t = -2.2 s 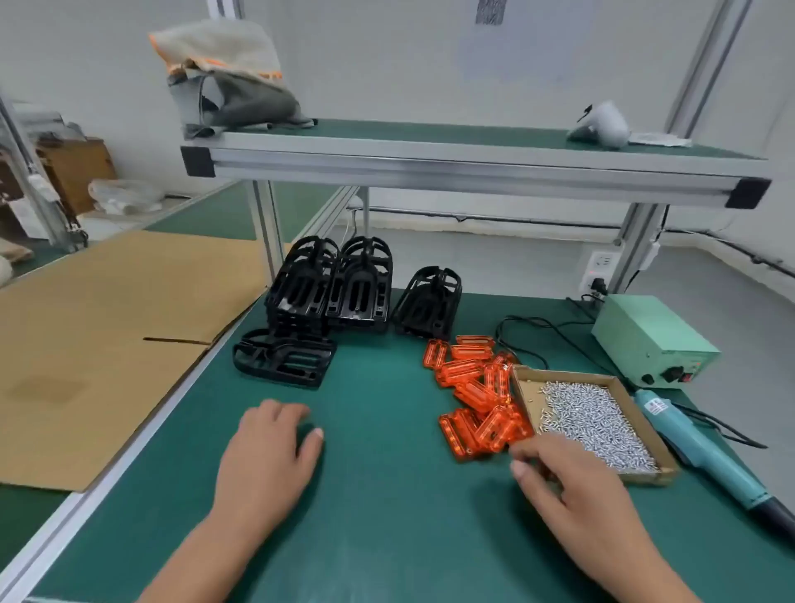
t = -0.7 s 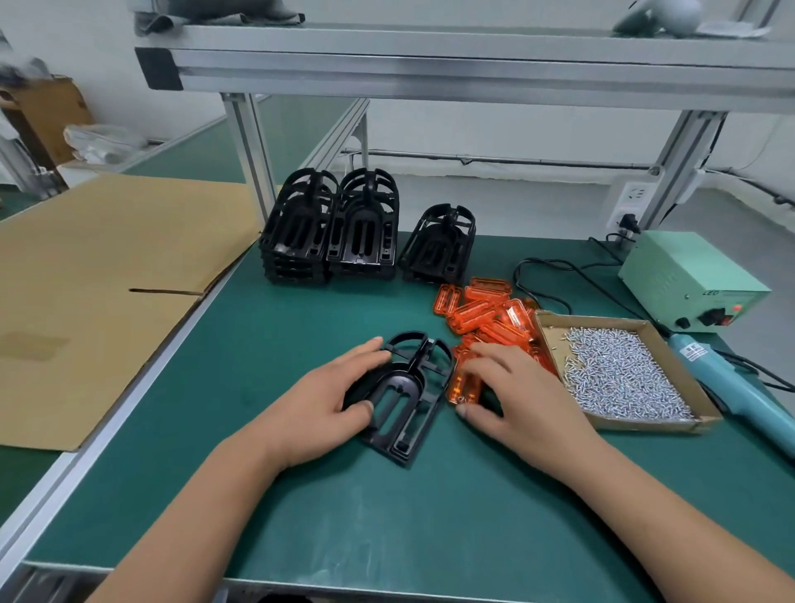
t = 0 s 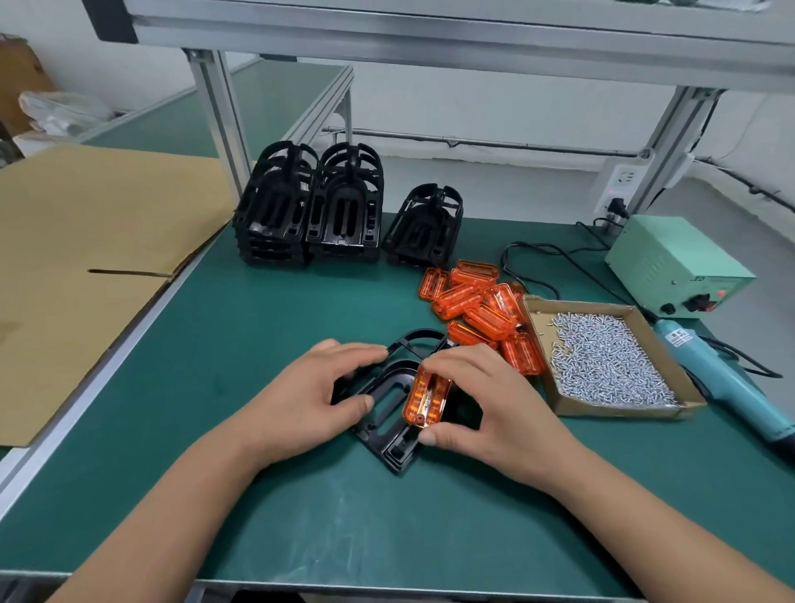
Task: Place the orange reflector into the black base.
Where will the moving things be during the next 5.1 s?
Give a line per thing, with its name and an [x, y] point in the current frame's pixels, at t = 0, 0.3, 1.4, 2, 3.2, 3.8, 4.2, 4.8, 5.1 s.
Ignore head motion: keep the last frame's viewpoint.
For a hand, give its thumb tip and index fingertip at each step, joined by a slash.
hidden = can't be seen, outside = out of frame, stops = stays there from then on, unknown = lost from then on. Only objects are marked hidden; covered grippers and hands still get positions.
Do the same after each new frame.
black plastic base: [400, 400] [412, 417] [449, 432] [427, 414] [420, 424] stops
orange reflector: [426, 398] [417, 422] [443, 383] [452, 404] [455, 419] [455, 425] [449, 425] [441, 424] [442, 424]
left hand: [367, 399]/[387, 351] [385, 414]/[406, 367] [391, 446]/[415, 432] [425, 411]/[426, 395] [420, 405]/[424, 371] [414, 407]/[423, 375] [419, 412]/[435, 379] [436, 419]/[438, 412] [457, 419]/[450, 415]
right hand: [419, 436]/[423, 362] [415, 430]/[422, 397] [459, 380]/[466, 386] [466, 395]/[476, 401] [450, 391]/[449, 381] [486, 426]/[497, 419] [480, 415]/[475, 416] [517, 376]/[516, 381] [709, 340]/[715, 330]

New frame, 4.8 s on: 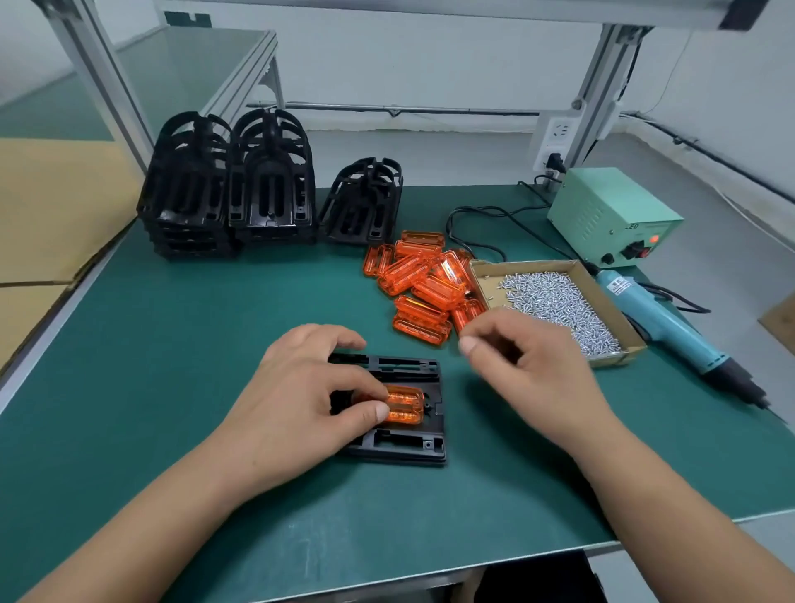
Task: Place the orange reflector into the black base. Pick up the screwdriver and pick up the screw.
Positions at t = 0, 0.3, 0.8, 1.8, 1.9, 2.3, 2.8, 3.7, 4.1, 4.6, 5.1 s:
teal electric screwdriver: [671, 329] [671, 329] [670, 325] [661, 266] [663, 261] [714, 239] [716, 233] [715, 245] [680, 211] [517, 208] [525, 199]
small silver screw: hidden hidden hidden hidden hidden hidden hidden hidden hidden [394, 303] [420, 324]
left hand: [386, 402]/[389, 393] [410, 398]/[404, 395] [411, 412]/[406, 399] [422, 404]/[414, 406] [419, 403]/[416, 403] [409, 397]/[411, 391] [545, 302]/[540, 303] [531, 310]/[528, 316] [442, 279]/[442, 278] [390, 310]/[399, 299] [416, 336]/[425, 325]
right hand: [467, 345]/[465, 350] [646, 285]/[651, 275] [649, 338]/[681, 347] [651, 257]/[635, 274] [651, 256]/[634, 271] [693, 229]/[659, 238] [664, 219]/[642, 229] [677, 228]/[664, 242] [645, 195]/[624, 203] [517, 204]/[521, 213] [537, 198]/[538, 205]

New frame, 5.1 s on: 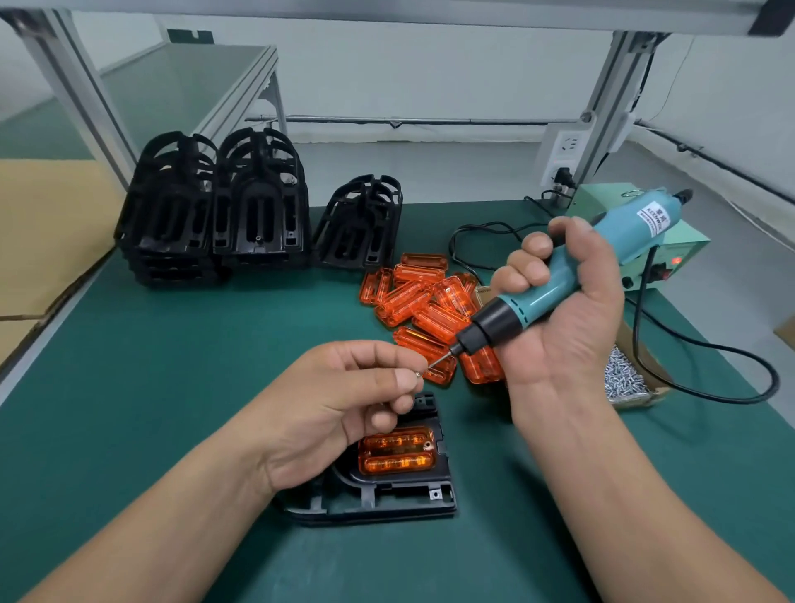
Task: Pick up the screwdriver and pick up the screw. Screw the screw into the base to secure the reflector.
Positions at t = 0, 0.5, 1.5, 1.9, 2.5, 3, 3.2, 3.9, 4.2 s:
teal electric screwdriver: [568, 274] [561, 275] [545, 294] [548, 287] [522, 285] [517, 285] [527, 285] [545, 287] [551, 276]
small silver screw: [421, 372] [423, 378] [427, 386] [432, 402] [434, 432] [432, 436] [429, 429] [426, 415] [427, 417]
left hand: [417, 387]/[426, 371] [422, 395]/[432, 373] [421, 397]/[428, 368] [397, 382]/[380, 357] [418, 429]/[389, 383] [418, 429]/[391, 384] [414, 423]/[410, 374] [433, 428]/[429, 424] [431, 425]/[425, 426]
right hand: [554, 227]/[555, 234] [544, 233]/[543, 241] [525, 246]/[526, 259] [516, 252]/[521, 261] [478, 269]/[484, 278] [470, 274]/[477, 280] [491, 264]/[493, 270] [515, 257]/[516, 264] [509, 256]/[509, 260]

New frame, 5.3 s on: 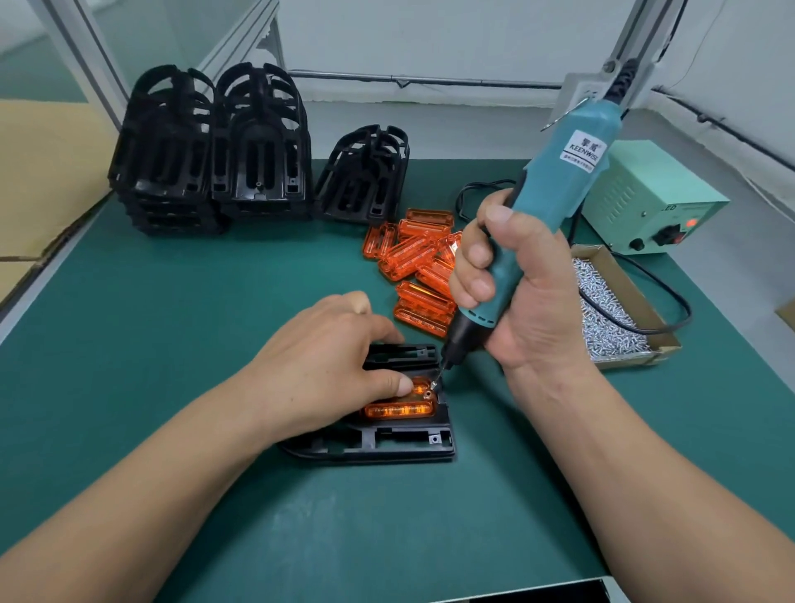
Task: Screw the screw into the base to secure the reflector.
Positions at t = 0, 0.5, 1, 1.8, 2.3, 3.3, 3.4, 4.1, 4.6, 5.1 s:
teal electric screwdriver: [537, 224] [526, 214] [484, 219] [567, 227] [551, 238] [577, 226] stops
small silver screw: [434, 387] [425, 395] [424, 399] [429, 404] stops
left hand: [417, 380]/[409, 333] [419, 380]/[409, 334] [417, 381]/[403, 350] [331, 300]/[356, 263] [328, 256]/[333, 250] [399, 325]/[404, 322] [400, 321]/[405, 319] [418, 334]/[413, 319] [416, 334]/[414, 318] [423, 330]/[415, 313]
right hand: [479, 214]/[491, 226] [447, 239]/[458, 250] [395, 267]/[420, 291] [542, 189]/[534, 198] [521, 200]/[523, 208] [567, 177]/[561, 190] [567, 179]/[562, 189] [572, 172]/[565, 188] stops

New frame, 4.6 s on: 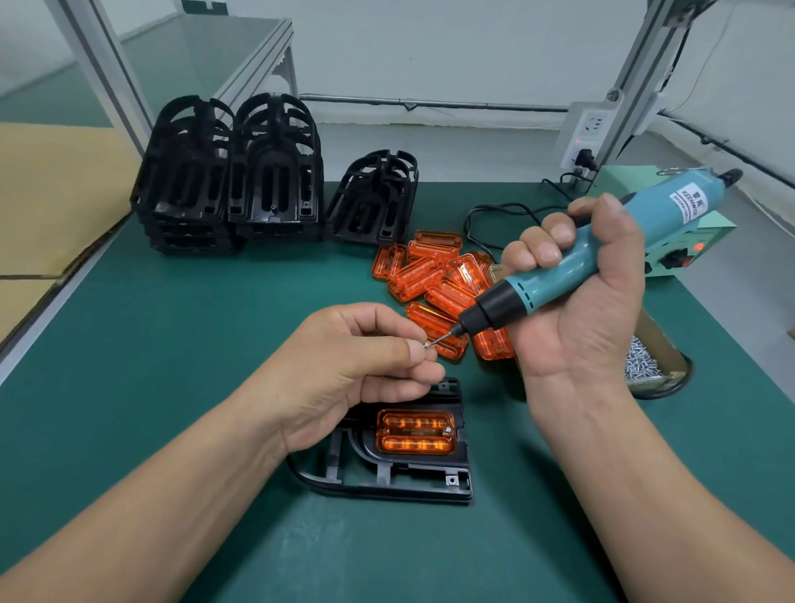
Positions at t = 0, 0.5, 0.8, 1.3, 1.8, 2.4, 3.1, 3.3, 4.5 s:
black plastic base: [381, 440] [381, 440] [381, 440] [381, 440] [381, 440] [381, 440] [347, 435] [346, 437] [357, 438]
teal electric screwdriver: [591, 252] [589, 253] [584, 255] [589, 247] [579, 244] [552, 257] [490, 258] [482, 262] [410, 252]
small silver screw: [427, 344] [425, 341] [424, 333] [419, 327] [410, 328] [411, 341] [362, 415] [359, 417] hidden
left hand: [428, 357]/[425, 341] [434, 354]/[426, 337] [424, 347]/[423, 328] [422, 340]/[414, 324] [416, 339]/[408, 323] [421, 351]/[420, 321] [363, 391]/[365, 371] [365, 394]/[369, 373] [363, 387]/[366, 374]
right hand: [583, 203]/[576, 218] [581, 203]/[572, 219] [586, 201]/[569, 219] [587, 196]/[568, 211] [580, 198]/[551, 212] [543, 210]/[522, 227] [437, 244]/[436, 255] [422, 246]/[428, 247] [337, 285]/[325, 281]

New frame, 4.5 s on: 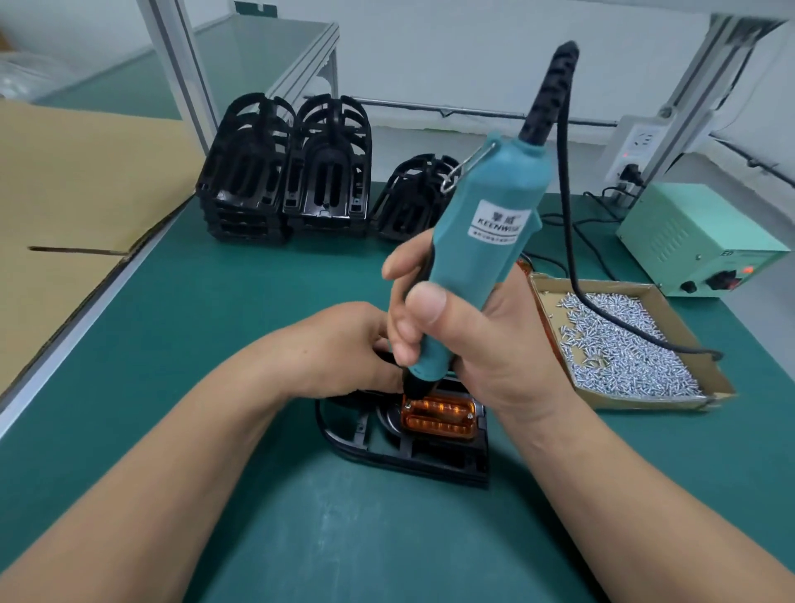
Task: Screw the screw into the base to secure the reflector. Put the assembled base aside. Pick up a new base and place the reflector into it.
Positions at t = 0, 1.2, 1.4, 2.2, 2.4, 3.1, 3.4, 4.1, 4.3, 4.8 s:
black plastic base: [404, 423] [235, 293] [222, 289] stops
orange reflector: [440, 415] [255, 289] stops
teal electric screwdriver: [478, 249] [669, 244] [667, 243] [670, 246] [671, 250] [663, 251] [662, 250] [666, 250] [665, 254] [661, 254]
black plastic base: [328, 160] [328, 160] [328, 160] [343, 129] [380, 213] [363, 350] [389, 393] [413, 422] stops
left hand: [403, 378]/[406, 366] [228, 269]/[235, 245] [291, 189]/[253, 176] [370, 177]/[317, 120] [417, 255]/[386, 168] [400, 399]/[390, 397] [426, 418]/[435, 398] [469, 307]/[469, 304] [461, 324]/[464, 320] [449, 334]/[444, 330]
right hand: [409, 274]/[391, 270] [662, 199]/[643, 210] [657, 200]/[643, 210] [661, 204]/[646, 213] [661, 206]/[649, 215] [649, 209]/[641, 215] [648, 209]/[638, 215] [654, 209]/[645, 216] stops

